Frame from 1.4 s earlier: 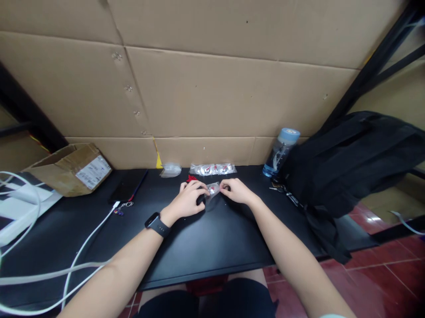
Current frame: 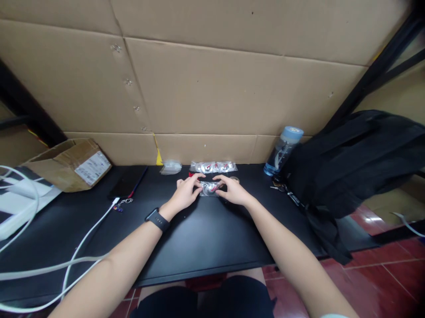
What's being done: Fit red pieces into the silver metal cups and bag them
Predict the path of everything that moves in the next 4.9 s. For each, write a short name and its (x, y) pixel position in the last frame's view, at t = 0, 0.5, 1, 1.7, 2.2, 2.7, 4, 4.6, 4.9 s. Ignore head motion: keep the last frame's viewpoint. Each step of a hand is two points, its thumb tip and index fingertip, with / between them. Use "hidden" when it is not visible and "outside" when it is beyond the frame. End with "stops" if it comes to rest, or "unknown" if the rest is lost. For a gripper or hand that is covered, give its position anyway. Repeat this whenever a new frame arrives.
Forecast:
small clear plastic bag: (209, 188) (209, 189) (219, 163) (215, 168) (216, 175) stops
silver metal cup: hidden hidden (233, 180) (233, 180) (233, 180) (228, 177) (206, 182) (206, 195) (210, 200)
small red piece: hidden hidden hidden hidden (194, 188) (201, 182) (205, 183) (209, 193) (214, 196)
left hand: (201, 188)/(205, 177) (201, 189)/(203, 180) (187, 180)/(190, 178) (191, 183)/(196, 181) (193, 188)/(192, 192) (199, 182)/(200, 183) (203, 181)/(204, 183) (209, 198)/(213, 189) (198, 186)/(200, 180)
right hand: (216, 191)/(213, 180) (215, 190)/(214, 180) (224, 163)/(224, 157) (222, 172)/(221, 168) (232, 186)/(231, 180) (221, 183)/(220, 172) (205, 182)/(205, 189) (210, 192)/(211, 196) (222, 184)/(221, 185)

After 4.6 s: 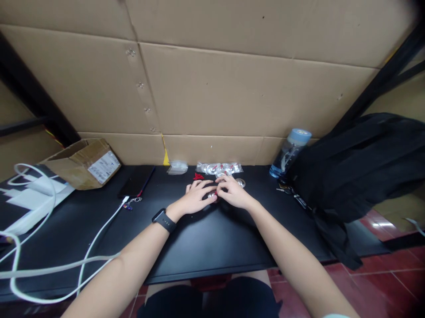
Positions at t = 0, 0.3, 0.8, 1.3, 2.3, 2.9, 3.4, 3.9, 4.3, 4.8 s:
silver metal cup: (213, 195) (217, 200) (217, 200) (217, 200) (217, 200) (217, 200) (217, 200) (216, 196) (215, 184) (213, 185)
silver metal cup: (241, 183) (240, 183) (238, 183) (238, 186) (215, 181) (215, 182) (216, 190) (211, 188) stops
small red piece: (215, 193) (220, 196) (220, 196) (220, 196) hidden hidden hidden (217, 195) (217, 185) (218, 186)
small red piece: hidden hidden hidden (194, 183) (211, 181) (212, 183) (215, 187) (208, 188) (209, 184) (207, 185)
left hand: (216, 199)/(219, 190) (205, 187)/(207, 181) (198, 183)/(204, 178) (193, 187)/(197, 180) (210, 184)/(211, 185) (211, 183)/(211, 183) (216, 191)/(216, 189) (208, 186)/(208, 188) stops
right hand: (217, 193)/(218, 197) (228, 186)/(228, 186) (238, 186)/(236, 183) (237, 189)/(235, 184) (214, 192)/(214, 176) (215, 183)/(213, 185) (217, 184)/(216, 189) (219, 194)/(218, 196) (215, 184)/(217, 186) (212, 188)/(211, 179)

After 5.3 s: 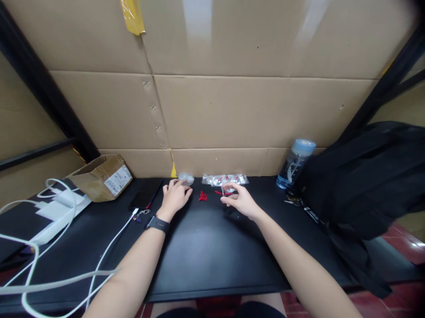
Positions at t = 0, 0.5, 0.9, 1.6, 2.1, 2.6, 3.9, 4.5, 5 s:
small clear plastic bag: (186, 179) (212, 182) (230, 207) (224, 201) (224, 202) (226, 204) (224, 197) stops
silver metal cup: (226, 191) (242, 183) (245, 184) (237, 207) (234, 206) (230, 203) hidden hidden hidden
silver metal cup: (224, 191) (239, 183) (242, 183) (235, 207) (231, 207) (228, 203) hidden hidden hidden
small red piece: (218, 193) (232, 183) (236, 184) hidden hidden hidden hidden hidden hidden
left hand: (193, 189)/(193, 190) (207, 191)/(209, 191) (225, 224)/(225, 225) (225, 232)/(233, 217) (223, 235)/(233, 219) (224, 235)/(233, 219) (218, 200)/(215, 206) (219, 202)/(223, 198) (216, 199)/(216, 190)
right hand: (221, 199)/(223, 188) (234, 187)/(235, 178) (238, 188)/(237, 179) (236, 220)/(235, 209) (234, 218)/(230, 208) (229, 206)/(225, 197) (233, 203)/(235, 206) (229, 206)/(223, 201) (229, 202)/(226, 192)

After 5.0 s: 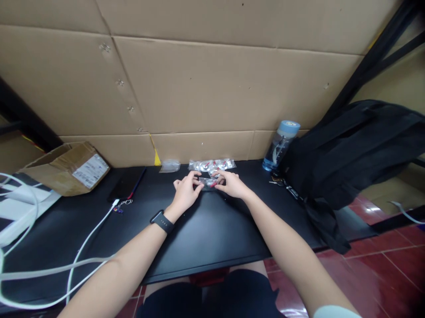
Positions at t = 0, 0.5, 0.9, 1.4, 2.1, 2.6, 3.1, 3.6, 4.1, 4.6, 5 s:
small clear plastic bag: (209, 184) (205, 179) (199, 172) stops
silver metal cup: hidden hidden (230, 182) (229, 182) (223, 182) (203, 182) (196, 185) (198, 184) (198, 189) (207, 197) (207, 197)
small red piece: hidden hidden hidden hidden (185, 189) (196, 184) (194, 185) (197, 185) (200, 187) (210, 193) (210, 193)
left hand: (202, 185)/(201, 176) (203, 182)/(196, 171) (198, 174)/(192, 166) (188, 181)/(192, 181) (184, 191)/(186, 188) (194, 184)/(195, 185) (195, 187)/(197, 188) (194, 185)/(195, 186) (201, 191)/(201, 183) (186, 193)/(189, 192) (191, 194)/(189, 196)
right hand: (216, 187)/(212, 178) (213, 182)/(214, 173) (230, 182)/(229, 174) (228, 189)/(226, 182) (222, 189)/(221, 181) (203, 191)/(203, 178) (198, 196)/(198, 185) (199, 188)/(199, 184) (202, 184)/(202, 188) (211, 191)/(211, 192) (225, 192)/(221, 187)

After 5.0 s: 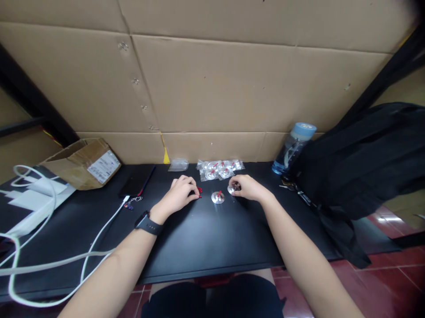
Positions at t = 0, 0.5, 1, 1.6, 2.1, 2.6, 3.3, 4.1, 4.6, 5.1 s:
small clear plastic bag: hidden hidden hidden hidden hidden hidden hidden (183, 167) (224, 198) (216, 192)
silver metal cup: (217, 198) (217, 198) (217, 198) (217, 198) (216, 198) (215, 189) (212, 189) (224, 178) (234, 176) (232, 200)
silver metal cup: (233, 187) (227, 182) (210, 185) (210, 184) (207, 194) (210, 189) (209, 189) (222, 178) (232, 176) (230, 201)
small red piece: (220, 193) (220, 193) (220, 193) hidden hidden hidden (217, 188) (229, 178) (239, 177) (234, 196)
small red piece: (199, 193) (204, 188) (205, 185) (208, 185) (210, 191) (206, 189) (206, 188) (216, 177) (226, 177) hidden
left hand: (200, 194)/(198, 196) (205, 189)/(204, 189) (209, 187)/(211, 188) (205, 183)/(207, 184) (210, 190)/(210, 190) (208, 187)/(208, 188) (205, 185)/(206, 186) (186, 177)/(189, 168) (220, 218)/(228, 207) (220, 220)/(229, 209)
right hand: (234, 194)/(230, 188) (226, 192)/(223, 181) (211, 195)/(211, 181) (212, 187)/(212, 191) (215, 192)/(215, 188) (215, 186)/(216, 189) (209, 198)/(207, 183) (219, 187)/(217, 173) (229, 184)/(226, 171) (234, 210)/(230, 204)

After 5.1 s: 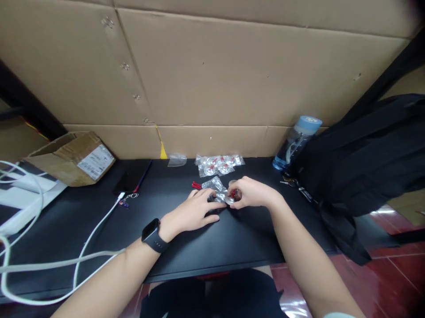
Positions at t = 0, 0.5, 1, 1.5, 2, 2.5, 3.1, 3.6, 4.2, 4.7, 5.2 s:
small clear plastic bag: (215, 189) (214, 190) (213, 190) (211, 189) (212, 191) (216, 200) (215, 197) (212, 188) (207, 187) (212, 188) hidden
silver metal cup: (232, 196) (224, 197) (222, 198) (217, 194) hidden hidden hidden hidden hidden hidden hidden
silver metal cup: (229, 198) (222, 198) (219, 199) (215, 195) hidden hidden hidden hidden hidden hidden hidden
small red piece: (234, 193) (228, 196) (225, 196) (221, 192) hidden hidden hidden hidden hidden hidden hidden
left hand: (219, 217)/(228, 206) (214, 225)/(224, 209) (213, 223)/(225, 209) (212, 219)/(223, 205) (211, 220)/(225, 207) (206, 211)/(213, 211) (207, 198)/(209, 198) (206, 191)/(204, 196) (204, 187)/(204, 178) (203, 187)/(204, 175) (199, 183)/(201, 174)
right hand: (233, 207)/(229, 201) (226, 207)/(225, 201) (227, 202)/(219, 195) (223, 194)/(214, 189) (220, 190)/(213, 183) (218, 206)/(211, 187) (231, 195)/(221, 196) (221, 199)/(221, 196) (215, 196)/(211, 189) (216, 192)/(216, 180) unknown

